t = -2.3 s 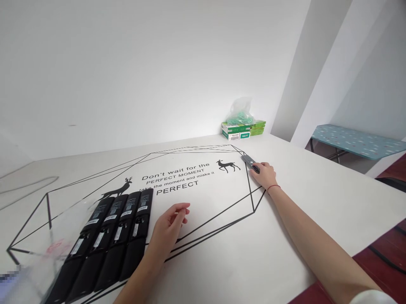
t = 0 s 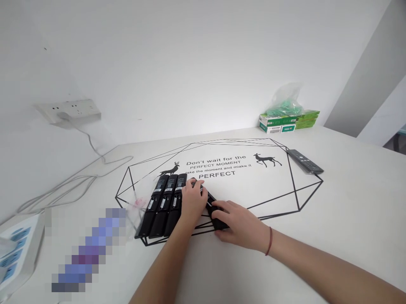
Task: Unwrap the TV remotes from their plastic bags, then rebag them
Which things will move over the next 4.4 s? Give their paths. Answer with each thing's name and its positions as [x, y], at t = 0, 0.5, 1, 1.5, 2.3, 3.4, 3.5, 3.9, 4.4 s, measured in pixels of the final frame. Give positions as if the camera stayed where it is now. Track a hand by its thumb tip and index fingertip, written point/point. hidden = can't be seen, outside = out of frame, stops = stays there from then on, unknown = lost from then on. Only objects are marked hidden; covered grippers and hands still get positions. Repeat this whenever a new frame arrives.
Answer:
black TV remote: [208, 198] [207, 194] [208, 193] [209, 195] [210, 193] [226, 190] [226, 189] [227, 191] [226, 192]
black battery cover: [219, 220] [219, 213] [216, 209] [213, 210] [213, 210] hidden hidden hidden hidden
clear plastic bag: hidden hidden hidden hidden hidden hidden hidden [135, 199] [141, 191]
left hand: [202, 188]/[203, 182] [201, 188]/[205, 182] [203, 187]/[205, 180] [204, 177]/[207, 173] [204, 172]/[207, 165] [199, 170]/[202, 163] [164, 173]/[167, 167] [149, 198]/[142, 194] [140, 189]/[138, 188]
right hand: [220, 232]/[214, 223] [218, 224]/[214, 211] [215, 218]/[210, 207] [216, 218]/[208, 207] [217, 223]/[211, 197] [221, 196]/[218, 199] [222, 196]/[217, 198] [221, 194]/[221, 200] [222, 195]/[221, 202]

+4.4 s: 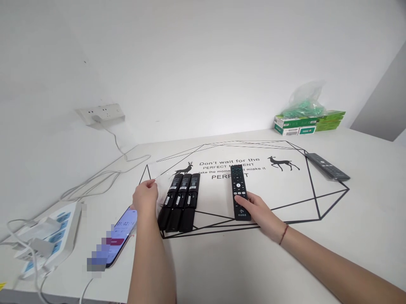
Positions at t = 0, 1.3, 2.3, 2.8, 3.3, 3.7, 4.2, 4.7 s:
black TV remote: [240, 193] [233, 201] [229, 206] [226, 196] [221, 185] [222, 184] [229, 175] [233, 177]
clear plastic bag: [159, 187] [173, 172] [194, 170] [202, 172] [209, 171] [216, 175] [229, 177] [235, 184]
left hand: [158, 185]/[157, 184] [179, 167]/[179, 166] [199, 167]/[203, 169] [215, 175]/[219, 174] [222, 176]/[225, 177] [226, 178]/[230, 180] [243, 189]/[248, 190] [245, 192]/[251, 197]
right hand: [236, 195]/[234, 202] [232, 209]/[237, 213] [229, 217]/[239, 218] [232, 222]/[227, 195] [233, 210]/[233, 185] [234, 209]/[231, 185] [240, 198]/[236, 183] [241, 200]/[235, 183]

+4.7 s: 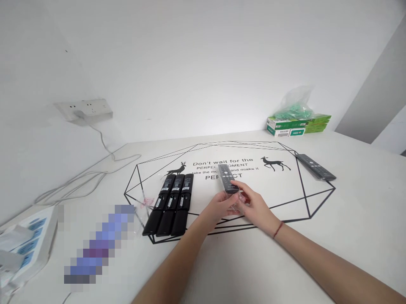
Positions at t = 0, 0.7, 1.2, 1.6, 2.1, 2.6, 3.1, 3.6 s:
black TV remote: [228, 178] [223, 175] [211, 174] [221, 178] [229, 181] [232, 184] [237, 189] [242, 187]
clear plastic bag: [229, 185] [225, 181] [219, 181] [225, 187] [230, 185] [232, 184] [237, 189] [242, 187]
left hand: [239, 193]/[246, 198] [228, 184]/[234, 187] [215, 178]/[218, 179] [224, 183]/[228, 186] [227, 180]/[232, 179] [234, 196]/[236, 178] [234, 196]/[240, 183] [233, 192]/[241, 182]
right hand: [236, 201]/[229, 184] [236, 200]/[229, 183] [240, 196]/[235, 187] [229, 203]/[229, 203] [234, 198]/[239, 209] [241, 196]/[237, 201] [244, 195]/[236, 185] [238, 197]/[239, 188]

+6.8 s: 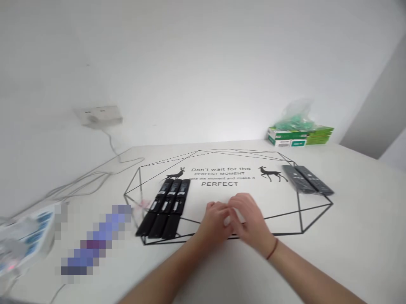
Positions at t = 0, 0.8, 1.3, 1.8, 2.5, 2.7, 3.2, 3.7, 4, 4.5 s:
black TV remote: hidden [177, 198] [198, 198] [201, 190] [208, 186] [210, 187] [208, 189] [209, 189] [209, 190] [212, 189]
black battery cover: [170, 227] [179, 231] [199, 229] [205, 226] [217, 201] [218, 200] [211, 204] [210, 204] [210, 204] hidden
left hand: [232, 212]/[231, 217] [187, 193]/[188, 201] [202, 197]/[203, 188] [204, 197]/[201, 193] [205, 181]/[222, 186] [206, 183]/[225, 188] [203, 183]/[222, 192] [205, 183]/[221, 190] [206, 183]/[221, 191] [214, 188]/[209, 180]
right hand: [232, 213]/[225, 211] [182, 238]/[187, 218] [212, 232]/[206, 221] [208, 230]/[210, 228] [218, 206]/[219, 193] [218, 205]/[220, 194] [213, 213]/[214, 198] [214, 214]/[213, 197] [216, 214]/[212, 196] [217, 213]/[213, 199]

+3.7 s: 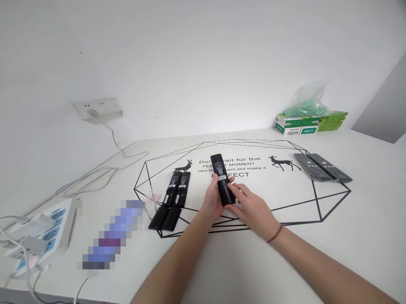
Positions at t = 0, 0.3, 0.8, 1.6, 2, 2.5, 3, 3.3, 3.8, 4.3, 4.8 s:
black TV remote: [223, 179] [223, 180] [227, 179] [234, 180] [236, 180] [239, 179] [238, 179] [233, 181] [221, 192] [219, 194] [223, 189]
clear plastic bag: hidden hidden hidden hidden hidden [155, 193] [158, 188] [168, 178] [177, 173] [182, 171] [189, 163]
left hand: [216, 173]/[234, 180] [217, 174]/[234, 181] [228, 178]/[220, 171] [237, 181]/[237, 173] [237, 182]/[239, 175] [157, 194]/[152, 187] [152, 175]/[153, 173] [156, 165]/[153, 164] [171, 169]/[161, 167] [174, 167]/[165, 164] [204, 170]/[201, 164]
right hand: [229, 204]/[227, 188] [230, 203]/[225, 187] [232, 202]/[226, 189] [230, 205]/[231, 184] [234, 204]/[236, 187] [235, 203]/[239, 190] [234, 203]/[238, 190] [235, 205]/[236, 192] [236, 213]/[230, 199] [236, 214]/[228, 200] [234, 211]/[227, 194]

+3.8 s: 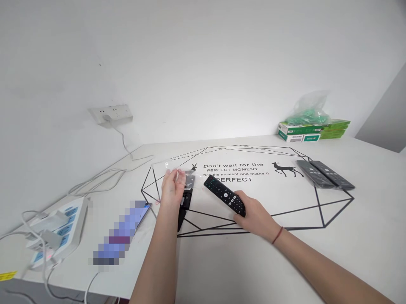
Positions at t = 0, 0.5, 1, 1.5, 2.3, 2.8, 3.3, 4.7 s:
black TV remote: [225, 195] [224, 197] [227, 192] [220, 187] [227, 175] [229, 175] [220, 166] [235, 177]
clear plastic bag: [184, 176] [188, 174] [196, 166] [203, 170] [230, 181] [232, 181] [225, 176] [235, 177]
left hand: [178, 172]/[169, 170] [181, 169]/[173, 167] [210, 173]/[207, 167] [210, 174]/[211, 174] [237, 193]/[239, 191] [239, 194]/[240, 191] [233, 188]/[232, 185] [238, 195]/[243, 183]
right hand: [240, 215]/[233, 202] [240, 217]/[232, 203] [238, 214]/[232, 197] [233, 209]/[230, 191] [238, 197]/[234, 188] [238, 196]/[237, 187] [240, 199]/[234, 186] [249, 190]/[241, 183]

